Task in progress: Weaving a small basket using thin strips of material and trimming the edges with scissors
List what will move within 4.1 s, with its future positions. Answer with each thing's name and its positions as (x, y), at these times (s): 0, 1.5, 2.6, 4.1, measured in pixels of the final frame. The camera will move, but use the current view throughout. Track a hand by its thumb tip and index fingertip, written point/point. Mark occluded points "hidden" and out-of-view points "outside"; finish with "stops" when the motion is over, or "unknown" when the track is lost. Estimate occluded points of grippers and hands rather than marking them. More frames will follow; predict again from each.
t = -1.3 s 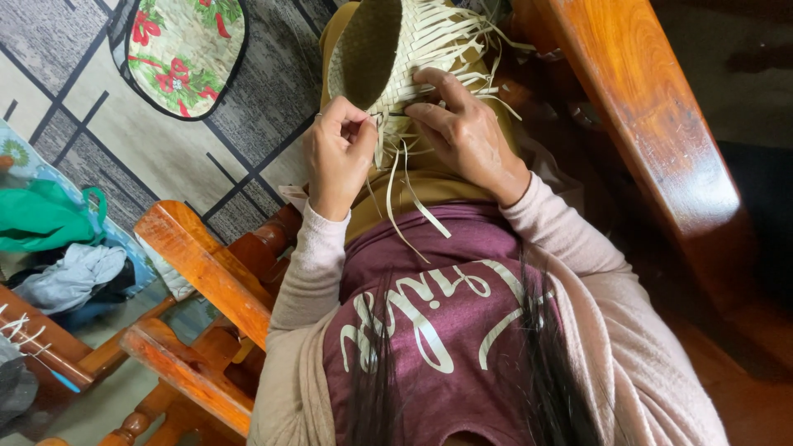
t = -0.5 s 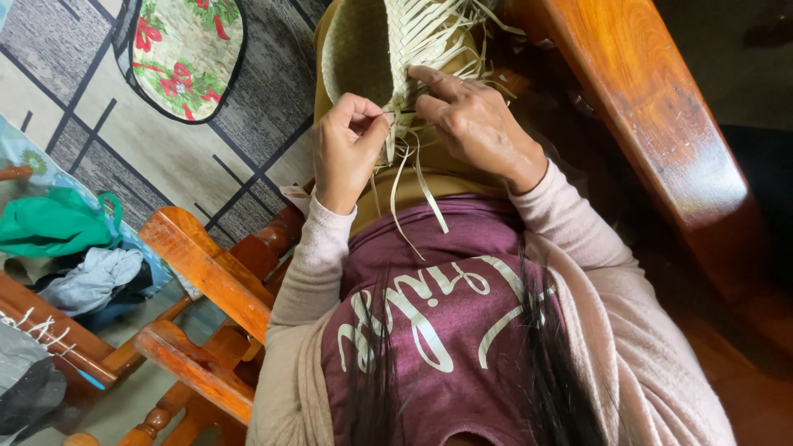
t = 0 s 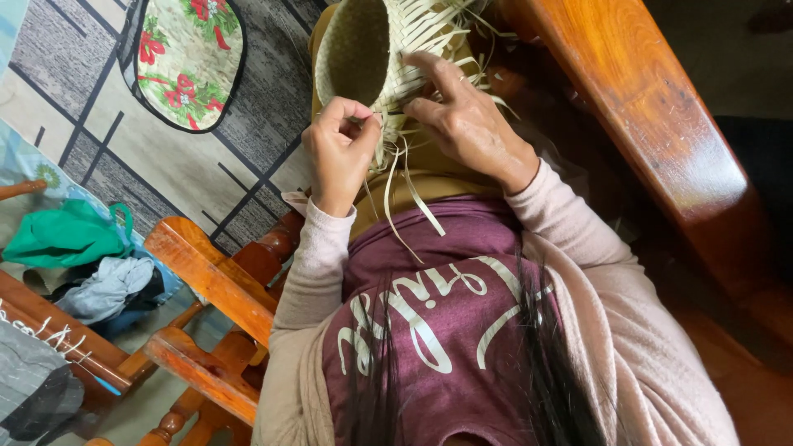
pale woven straw basket: (380, 57) (362, 61) (367, 61) (362, 68)
left hand: (373, 117)/(371, 121) (348, 119)/(347, 108) (355, 119)/(361, 113) (361, 127)/(363, 110)
right hand: (417, 110)/(416, 112) (421, 87)/(435, 69) (384, 118)/(383, 111) (384, 116)/(396, 124)

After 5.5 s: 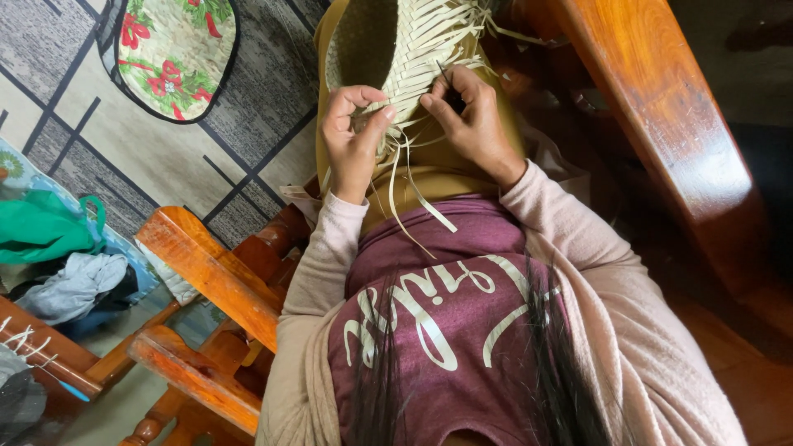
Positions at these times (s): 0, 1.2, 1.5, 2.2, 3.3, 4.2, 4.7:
small blue-handled scissors: (451, 92) (459, 84) (461, 82) (464, 81) hidden (476, 93) (478, 86)
left hand: (393, 106)/(380, 100) (389, 96)/(383, 83) (388, 105)/(384, 73) (404, 99)/(388, 71) (386, 72)/(380, 104) (382, 86)/(382, 94) (385, 86)/(385, 94)
right hand: (424, 95)/(439, 105) (430, 87)/(444, 97) (431, 84)/(447, 94) (435, 81)/(449, 91) (427, 100)/(414, 74) (415, 92)/(404, 75) (413, 90)/(401, 78)

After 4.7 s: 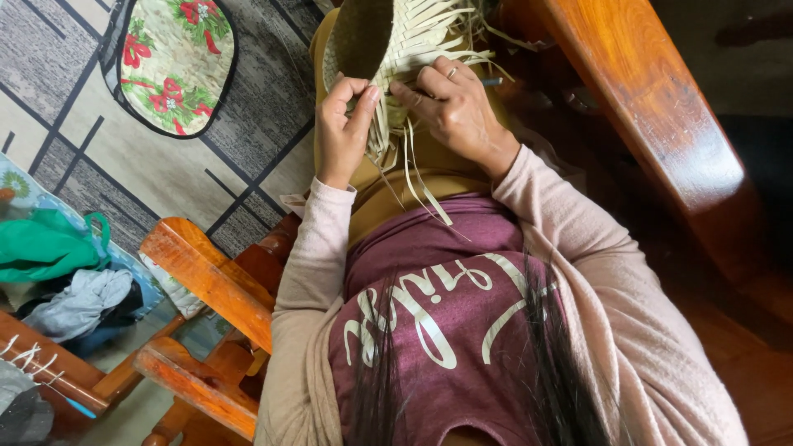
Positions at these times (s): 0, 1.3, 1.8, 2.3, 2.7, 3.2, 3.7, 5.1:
small blue-handled scissors: (466, 84) (451, 88) (449, 90) (449, 92) (446, 94) (445, 95) (457, 92) (435, 85)
left hand: (375, 88)/(376, 96) (356, 93)/(325, 84) (360, 96)/(352, 81) (353, 107)/(352, 102) (360, 102)/(361, 102) (363, 99)/(364, 101) (360, 93)/(359, 96) (373, 96)/(383, 86)
right hand: (403, 91)/(390, 79) (404, 94)/(387, 86) (404, 95)/(385, 87) (405, 98)/(386, 88) (404, 98)/(386, 88) (403, 102)/(395, 96) (407, 118)/(413, 110) (402, 89)/(409, 91)

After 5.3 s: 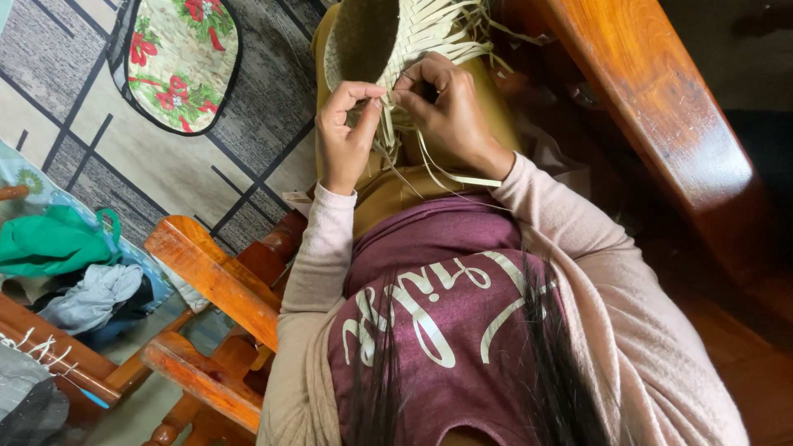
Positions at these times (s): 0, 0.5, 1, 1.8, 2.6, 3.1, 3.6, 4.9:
small blue-handled scissors: (428, 89) (430, 93) (431, 93) (439, 84) (446, 82) (448, 77) (463, 62) (453, 88)
left hand: (375, 98)/(383, 94) (376, 99)/(382, 88) (394, 104)/(379, 79) (370, 92)/(366, 72) (357, 82)/(367, 57) (375, 90)/(359, 68) (367, 84)/(372, 62) (380, 92)/(369, 61)
right hand: (392, 92)/(401, 93) (397, 93)/(407, 88) (406, 91)/(416, 94) (419, 87)/(428, 92) (423, 78)/(432, 83) (427, 73)/(437, 78) (457, 60)/(457, 64) (397, 102)/(391, 95)

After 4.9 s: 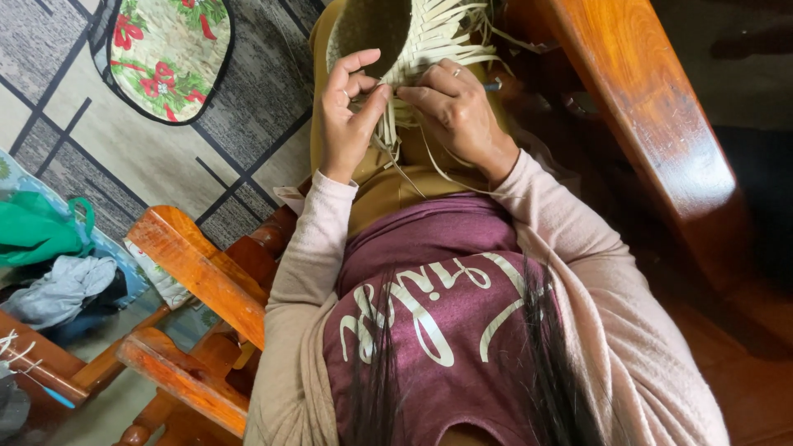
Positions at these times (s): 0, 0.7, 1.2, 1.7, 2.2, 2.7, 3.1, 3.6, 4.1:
left hand: (387, 87)/(378, 55) (373, 79)/(369, 49) (388, 97)/(372, 59) (392, 99)/(380, 71) (361, 81)/(345, 69) (374, 108)/(363, 91) (376, 120)/(367, 111) (371, 111)/(361, 102) (374, 113)/(363, 104)
right hand: (404, 97)/(398, 90) (418, 94)/(416, 100) (409, 92)/(407, 75) (405, 101)/(403, 88) (398, 97)/(394, 87) (396, 98)/(395, 86) (397, 102)/(395, 87) (398, 102)/(385, 82) (396, 97)/(386, 80)

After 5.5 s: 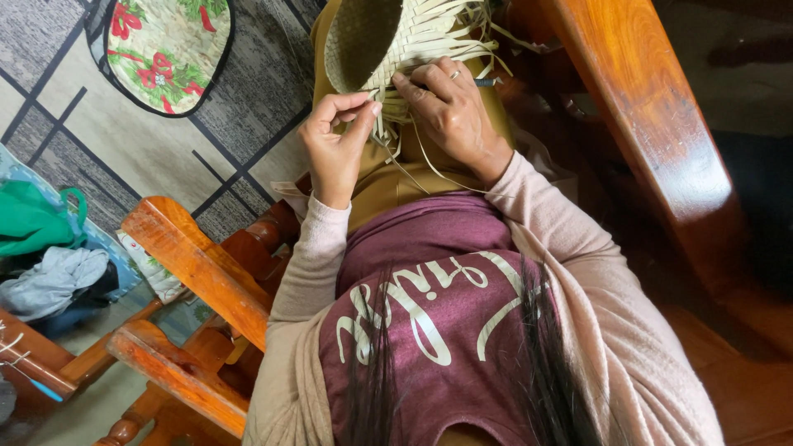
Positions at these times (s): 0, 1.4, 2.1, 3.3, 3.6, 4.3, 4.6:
left hand: (377, 103)/(369, 99) (380, 88)/(377, 71) (395, 92)/(399, 89) (395, 88)/(388, 81) (379, 85)/(379, 73) (386, 84)/(381, 75) (383, 82)/(388, 74)
right hand: (405, 93)/(396, 75) (416, 81)/(417, 67) (409, 88)/(422, 86) (432, 81)/(443, 85) (426, 86)/(435, 77) (421, 77)/(435, 80) (422, 76)/(436, 77)

